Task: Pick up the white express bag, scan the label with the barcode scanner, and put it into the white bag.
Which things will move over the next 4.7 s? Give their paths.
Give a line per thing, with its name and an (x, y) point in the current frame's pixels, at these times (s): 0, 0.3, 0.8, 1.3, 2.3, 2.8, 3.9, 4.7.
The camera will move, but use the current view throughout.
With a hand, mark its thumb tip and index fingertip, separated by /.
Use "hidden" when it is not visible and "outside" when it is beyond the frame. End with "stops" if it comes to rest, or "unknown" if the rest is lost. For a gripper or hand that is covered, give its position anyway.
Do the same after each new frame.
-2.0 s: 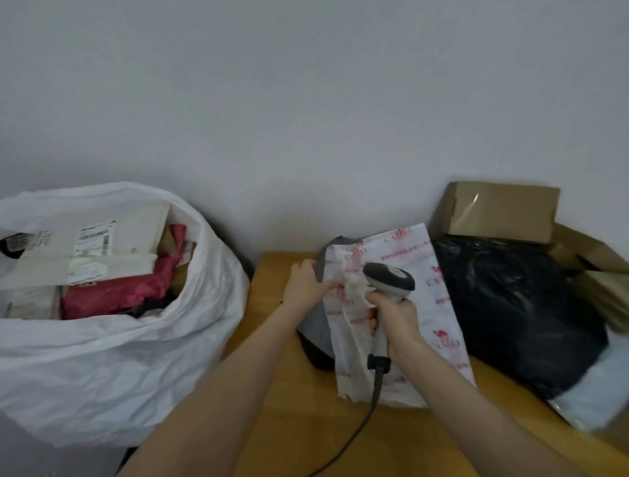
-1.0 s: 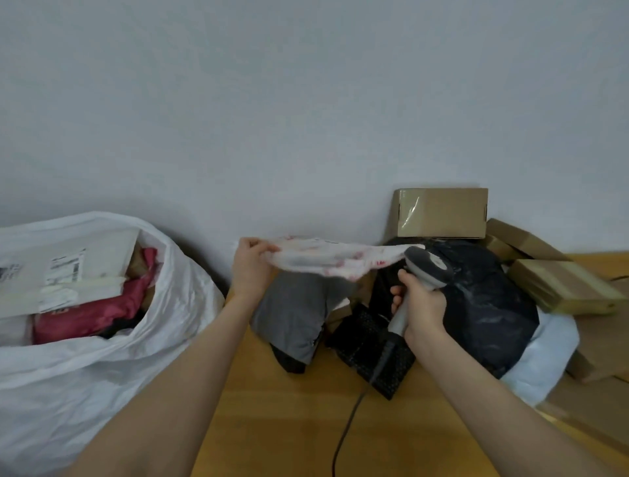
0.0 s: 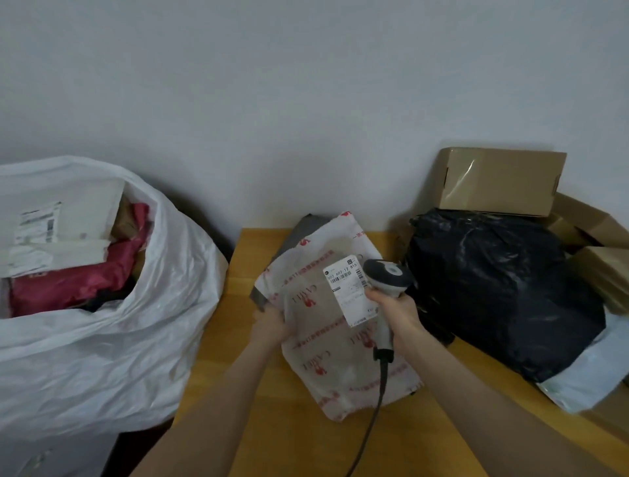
gray and black barcode scanner: (387, 290) (379, 299) (422, 284) (462, 291) (441, 356) (448, 366) (37, 257) outside
white express bag with red print: (334, 317) (343, 321) (355, 317) (381, 316) (348, 307) (349, 312) outside outside
left hand: (297, 321)/(285, 314) (320, 288)/(295, 292) (318, 254)/(316, 267) (319, 232)/(319, 242) (309, 257)/(289, 250) (307, 262)/(296, 256) outside outside
right hand: (363, 291)/(370, 290) (354, 298)/(362, 300) (395, 282)/(402, 279) (425, 288)/(433, 283) (404, 365)/(407, 374) (409, 376)/(416, 394) outside/(14, 283) outside

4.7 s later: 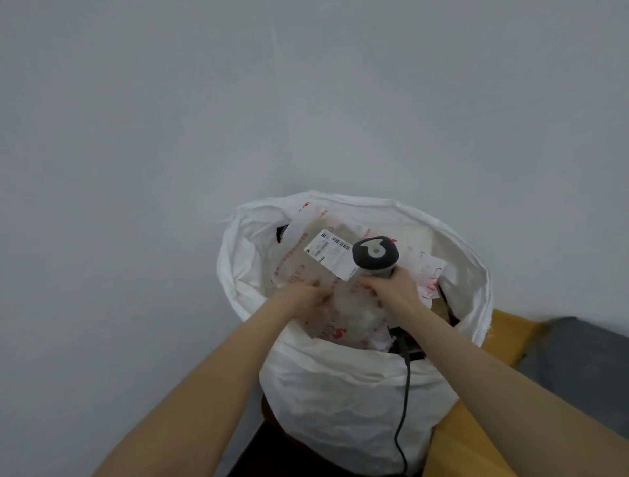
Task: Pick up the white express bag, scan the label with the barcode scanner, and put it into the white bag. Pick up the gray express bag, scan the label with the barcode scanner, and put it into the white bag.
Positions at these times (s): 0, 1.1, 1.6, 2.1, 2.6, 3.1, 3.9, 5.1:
gray and black barcode scanner: (377, 268) outside outside outside outside outside outside outside
white express bag with red print: (344, 275) hidden (455, 304) stops
gray express bag: (580, 374) outside outside outside outside outside outside outside
left hand: (324, 309)/(329, 294) outside outside outside outside outside outside outside
right hand: (359, 279)/(365, 274) outside outside outside outside outside outside outside

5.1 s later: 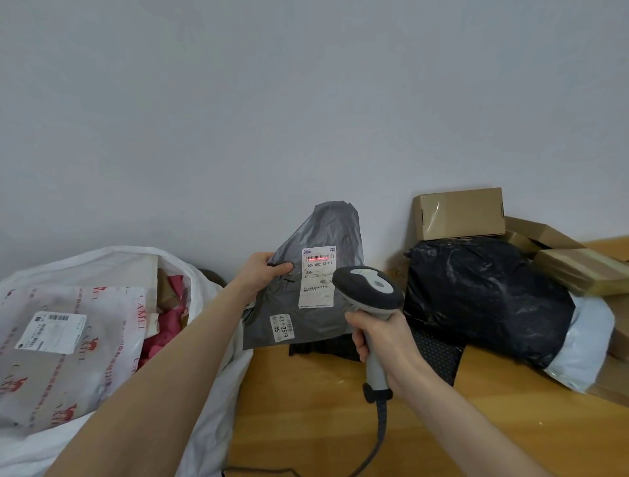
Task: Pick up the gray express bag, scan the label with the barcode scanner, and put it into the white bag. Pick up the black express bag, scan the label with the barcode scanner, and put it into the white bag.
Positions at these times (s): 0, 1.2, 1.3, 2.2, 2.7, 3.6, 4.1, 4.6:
gray and black barcode scanner: (371, 308) (126, 271) (120, 281) (210, 277) (380, 297) (375, 278) (349, 262) (333, 266)
gray express bag: (310, 280) (84, 297) (101, 328) (70, 352) stops
small black express bag: (324, 347) (324, 347) (324, 347) (324, 347) (336, 324) (312, 317) (289, 263) (271, 259)
left hand: (293, 266)/(292, 263) (8, 290)/(5, 285) (26, 322)/outside (137, 253)/(125, 245) (350, 320)/(330, 281) (298, 271)/(303, 281) (243, 231)/(262, 236) (227, 237)/(240, 237)
right hand: (344, 317)/(350, 329) (108, 284)/(109, 292) (102, 296)/(102, 302) (192, 286)/(193, 290) (362, 300)/(361, 304) (354, 279)/(356, 285) (318, 265)/(327, 267) (307, 272)/(313, 272)

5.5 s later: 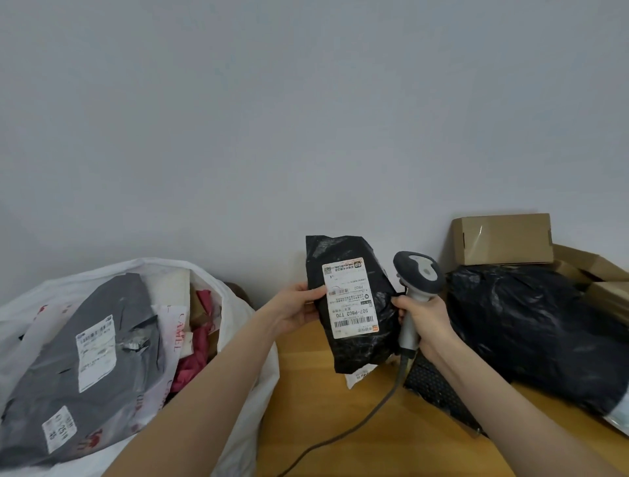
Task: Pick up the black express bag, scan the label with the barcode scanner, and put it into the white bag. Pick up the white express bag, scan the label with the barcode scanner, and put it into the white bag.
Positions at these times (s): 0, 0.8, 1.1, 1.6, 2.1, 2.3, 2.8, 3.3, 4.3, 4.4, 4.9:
gray and black barcode scanner: (417, 288) (368, 343) (365, 343) (359, 344) (357, 340) (340, 315) (184, 279) (192, 302) (402, 318) (418, 319) (421, 296)
small black express bag: (351, 302) (329, 285) (325, 287) (319, 286) (316, 284) (309, 275) (89, 308) (103, 326) (116, 328) stops
small white express bag: (360, 375) (360, 375) (360, 375) (360, 375) (360, 375) (360, 375) (360, 375) (360, 375) (347, 307) (355, 308) (370, 264)
left hand: (330, 292)/(333, 289) (303, 284)/(303, 280) (301, 287)/(299, 281) (298, 286)/(297, 281) (295, 284)/(293, 279) (282, 273)/(284, 269) (38, 309)/(28, 309) (150, 337)/(130, 315) (373, 326)/(343, 304) (388, 331)/(350, 314) (333, 301)/(340, 298)
right hand: (392, 301)/(399, 300) (347, 354)/(352, 368) (344, 358)/(350, 372) (337, 358)/(343, 374) (331, 346)/(334, 348) (316, 322)/(318, 327) (163, 293)/(163, 299) (173, 315)/(173, 320) (382, 321)/(383, 325) (398, 324)/(398, 327) (396, 297)/(401, 302)

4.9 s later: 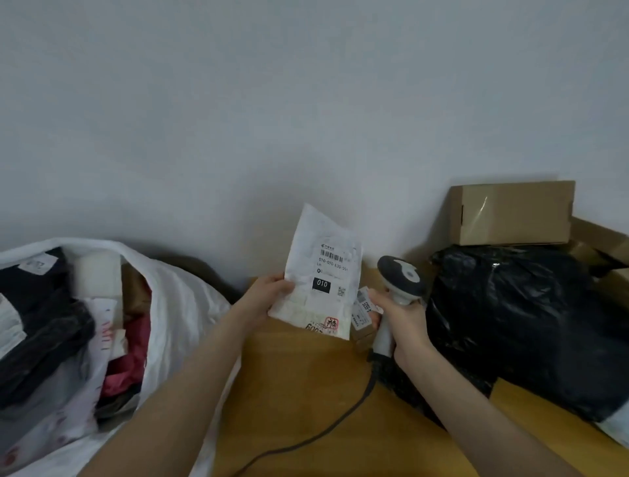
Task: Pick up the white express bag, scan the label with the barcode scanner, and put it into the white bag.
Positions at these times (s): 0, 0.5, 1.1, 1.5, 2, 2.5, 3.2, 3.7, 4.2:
gray and black barcode scanner: (399, 291) (347, 294) (281, 382) (275, 391) (286, 389) (245, 328) (20, 313) (91, 301) (347, 304)
small white express bag: (319, 273) (272, 301) (230, 308) (229, 307) (235, 305) (198, 285) outside outside outside
flat cardboard box with white label: (366, 310) (366, 310) (366, 310) (366, 310) (366, 310) (366, 310) (366, 310) (366, 310) (343, 293)
left hand: (294, 288)/(303, 283) (251, 293)/(256, 287) (218, 303)/(214, 302) (212, 306)/(212, 304) (218, 304)/(215, 306) (175, 284)/(179, 286) outside (25, 291)/(5, 264) (314, 288)/(295, 273)
right hand: (367, 291)/(373, 296) (311, 309)/(331, 290) (246, 383)/(250, 399) (238, 393)/(245, 406) (250, 390)/(255, 414) (210, 334)/(216, 341) outside (63, 314)/(67, 318) (325, 302)/(324, 310)

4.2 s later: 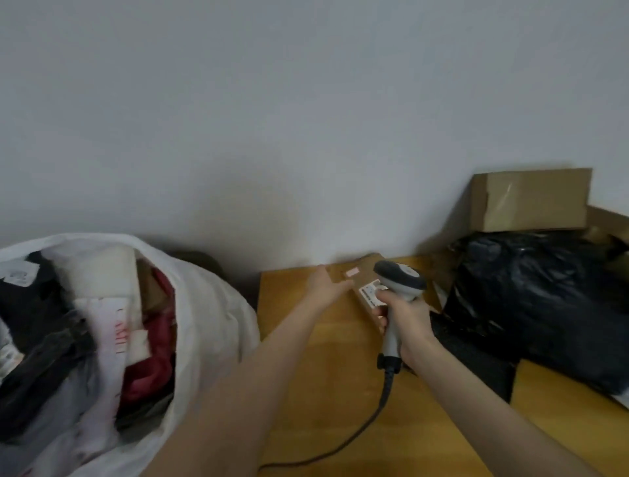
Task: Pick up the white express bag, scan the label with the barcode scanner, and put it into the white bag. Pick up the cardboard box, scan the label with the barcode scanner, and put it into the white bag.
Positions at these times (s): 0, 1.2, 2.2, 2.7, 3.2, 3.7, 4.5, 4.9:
gray and black barcode scanner: (398, 293) (459, 333) outside (313, 470) outside outside (44, 293) (197, 308)
flat cardboard box with white label: (369, 287) (362, 297) (352, 332) (204, 367) outside outside outside outside
large white woven sack: (123, 354) (123, 354) (123, 354) (123, 354) (123, 354) (156, 360) (127, 378) (130, 378)
left hand: (354, 281)/(329, 267) (311, 299)/(310, 294) (293, 326)/(290, 312) (109, 389)/(123, 378) outside outside outside outside
right hand: (375, 293)/(374, 300) (421, 331)/(435, 327) outside outside outside outside (23, 313)/(38, 314) (169, 328)/(197, 319)

